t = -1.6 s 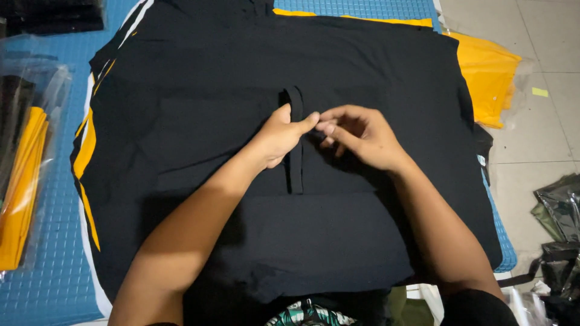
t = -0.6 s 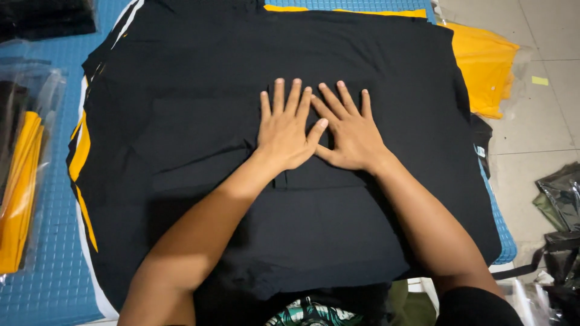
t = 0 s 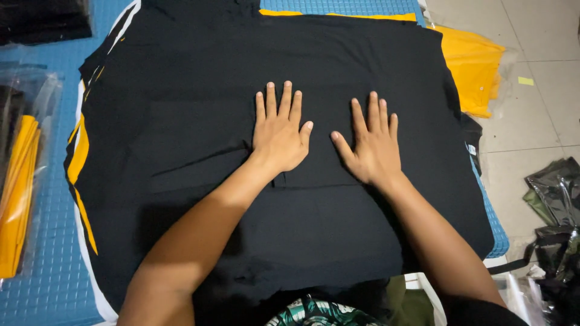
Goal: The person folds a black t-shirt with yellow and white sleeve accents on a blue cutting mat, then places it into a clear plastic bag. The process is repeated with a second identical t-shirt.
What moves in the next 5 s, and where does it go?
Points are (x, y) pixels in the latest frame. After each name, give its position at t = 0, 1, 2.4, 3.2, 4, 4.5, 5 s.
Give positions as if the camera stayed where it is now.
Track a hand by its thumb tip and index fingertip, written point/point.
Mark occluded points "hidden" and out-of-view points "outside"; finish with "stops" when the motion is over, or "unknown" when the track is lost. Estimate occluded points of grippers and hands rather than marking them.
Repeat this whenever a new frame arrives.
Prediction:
folded black t-shirt: (267, 138) (267, 138) (265, 138) (332, 128) (338, 126) (261, 129) (258, 128)
left hand: (311, 123)/(298, 95) (330, 180)/(319, 120) (326, 181)/(316, 122) (284, 121)/(271, 86) (192, 63)/(180, 46) (262, 77)/(272, 88) (228, 102)/(226, 102)
right hand: (332, 135)/(355, 103) (363, 174)/(365, 161) (362, 109)/(377, 123) (445, 92)/(449, 101) (458, 94)/(447, 75) (266, 105)/(268, 76) (265, 115)/(268, 84)

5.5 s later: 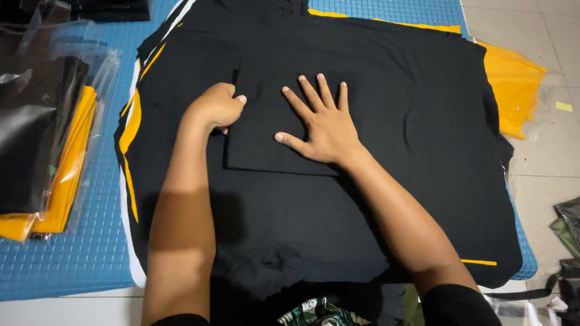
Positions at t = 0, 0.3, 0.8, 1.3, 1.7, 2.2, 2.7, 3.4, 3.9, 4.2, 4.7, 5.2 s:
folded black t-shirt: (290, 121) (295, 122) (297, 123) (298, 123) (295, 123) (298, 122) (299, 122) (362, 99) (349, 147) (342, 149) (383, 139) (385, 142)
left hand: (244, 97)/(235, 93) (293, 94)/(277, 72) (298, 97)/(278, 74) (302, 103)/(285, 73) (257, 80)/(238, 59) (244, 100)/(233, 95) (250, 87)/(239, 70) (280, 121)/(309, 122) (354, 241)/(370, 223) (294, 130)/(286, 122) (342, 169)/(321, 166) (360, 122)/(364, 104)
right hand: (274, 137)/(284, 90) (279, 140)/(291, 91) (321, 98)/(337, 74) (298, 141)/(315, 93) (327, 123)/(351, 91) (355, 118)/(360, 125) (354, 125)/(365, 130) (392, 61)/(398, 56) (400, 82)/(380, 79) (404, 132)/(409, 132) (445, 77)/(458, 98) (428, 95)/(438, 75)

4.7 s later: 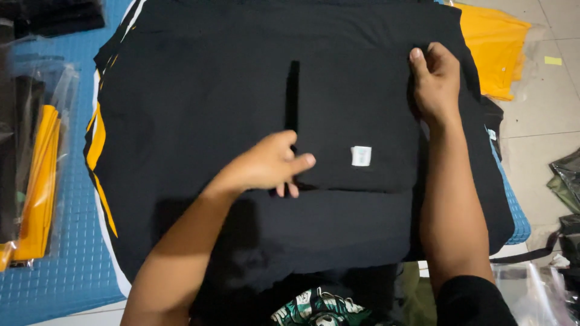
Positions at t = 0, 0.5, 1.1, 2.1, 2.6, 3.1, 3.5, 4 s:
left hand: (315, 159)/(294, 159) (327, 108)/(330, 89) (382, 105)/(373, 66) (356, 180)/(348, 180) (353, 184)/(342, 187) (358, 184)/(358, 158) (361, 193)/(365, 140) (357, 184)/(350, 183)
right hand: (414, 49)/(429, 69) (396, 71)/(404, 48) (377, 104)/(391, 77) (387, 171)/(386, 172) (384, 176)/(385, 181) (370, 160)/(375, 158) (373, 157)/(395, 140) (387, 187)/(390, 177)

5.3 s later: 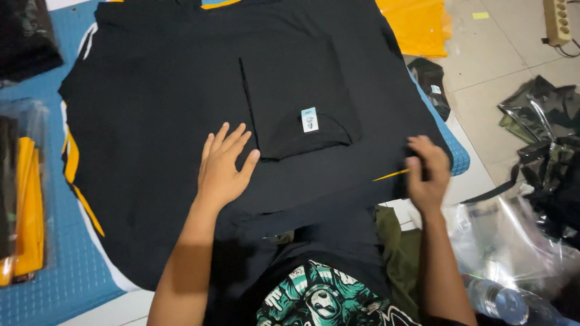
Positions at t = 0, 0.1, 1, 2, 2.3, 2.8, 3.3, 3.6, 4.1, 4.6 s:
folded black t-shirt: (299, 98) (299, 98) (299, 98) (299, 98) (299, 98) (299, 98) (299, 98) (299, 98) (294, 82) (292, 81)
clear plastic bag: hidden hidden hidden (503, 232) (519, 169) (335, 124) (194, 99) (185, 84) (175, 71) (165, 77)
left hand: (260, 151)/(250, 134) (250, 144)/(247, 132) (258, 79)/(249, 73) (247, 77)/(241, 70) (243, 78)/(234, 63) (173, 53)/(207, 57) (73, 56)/(150, 68) (147, 94)/(146, 84) (135, 76)/(79, 55) (270, 96)/(260, 83)
right hand: (411, 156)/(410, 144) (454, 155)/(451, 147) (442, 209)/(449, 208) (470, 209)/(465, 206) (506, 162)/(509, 155) (306, 128)/(300, 129) (226, 98)/(235, 100) (243, 57)/(207, 50) (323, 47)/(338, 42) (334, 49)/(338, 51)

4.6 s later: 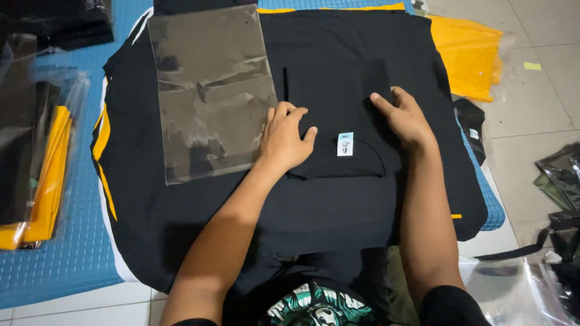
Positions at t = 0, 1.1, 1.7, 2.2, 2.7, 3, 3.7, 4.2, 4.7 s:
folded black t-shirt: (336, 118) (352, 118) (302, 121) (303, 115) (297, 132) (301, 124) (339, 82) (335, 84) (324, 97)
clear plastic bag: (214, 94) (214, 94) (214, 94) (214, 94) (214, 94) (214, 94) (218, 67) (215, 59) (215, 57)
left hand: (312, 131)/(304, 115) (318, 109)/(302, 80) (299, 103)/(273, 68) (264, 86)/(244, 53) (267, 73)/(258, 61) (260, 69)/(256, 60) (246, 104)/(242, 95) (237, 94)/(241, 99) (240, 98)/(245, 99)
right hand: (385, 94)/(388, 94) (380, 91)/(384, 65) (296, 88)/(293, 66) (303, 108)/(302, 73) (300, 129)/(283, 95) (307, 119)/(302, 84) (342, 85)/(351, 56) (340, 80)/(346, 52) (326, 91)/(329, 62)

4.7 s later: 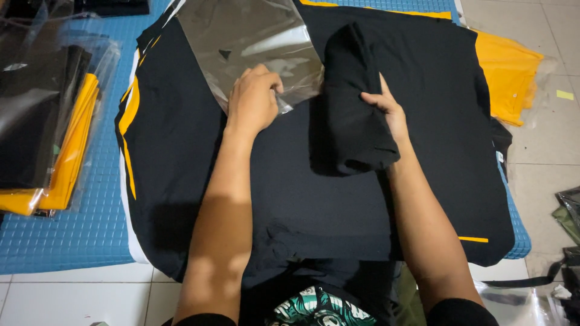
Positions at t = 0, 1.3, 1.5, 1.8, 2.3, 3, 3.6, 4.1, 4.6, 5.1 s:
folded black t-shirt: (359, 101) (340, 133) (341, 125) (338, 126) (342, 127) (341, 119) (346, 115) (370, 96) (367, 97) (350, 114)
clear plastic bag: (254, 45) (265, 34) (268, 31) (270, 35) (301, 46) (291, 51) (309, 51) (358, 73) (362, 83) (341, 96)
left hand: (272, 92)/(277, 93) (285, 86)/(282, 54) (274, 86)/(287, 53) (290, 65)/(293, 44) (323, 78)/(330, 66) (321, 79)/(241, 41) (333, 84)/(246, 77) (374, 115)/(287, 67) (372, 129)/(307, 68) (312, 86)/(312, 103)
right hand: (363, 96)/(369, 65) (350, 135)/(334, 93) (351, 123)/(343, 82) (341, 122)/(332, 85) (343, 130)/(341, 113) (344, 113)/(343, 88) (341, 107)/(340, 81) (366, 114)/(379, 92) (370, 104)/(374, 87) (343, 111)/(349, 67)

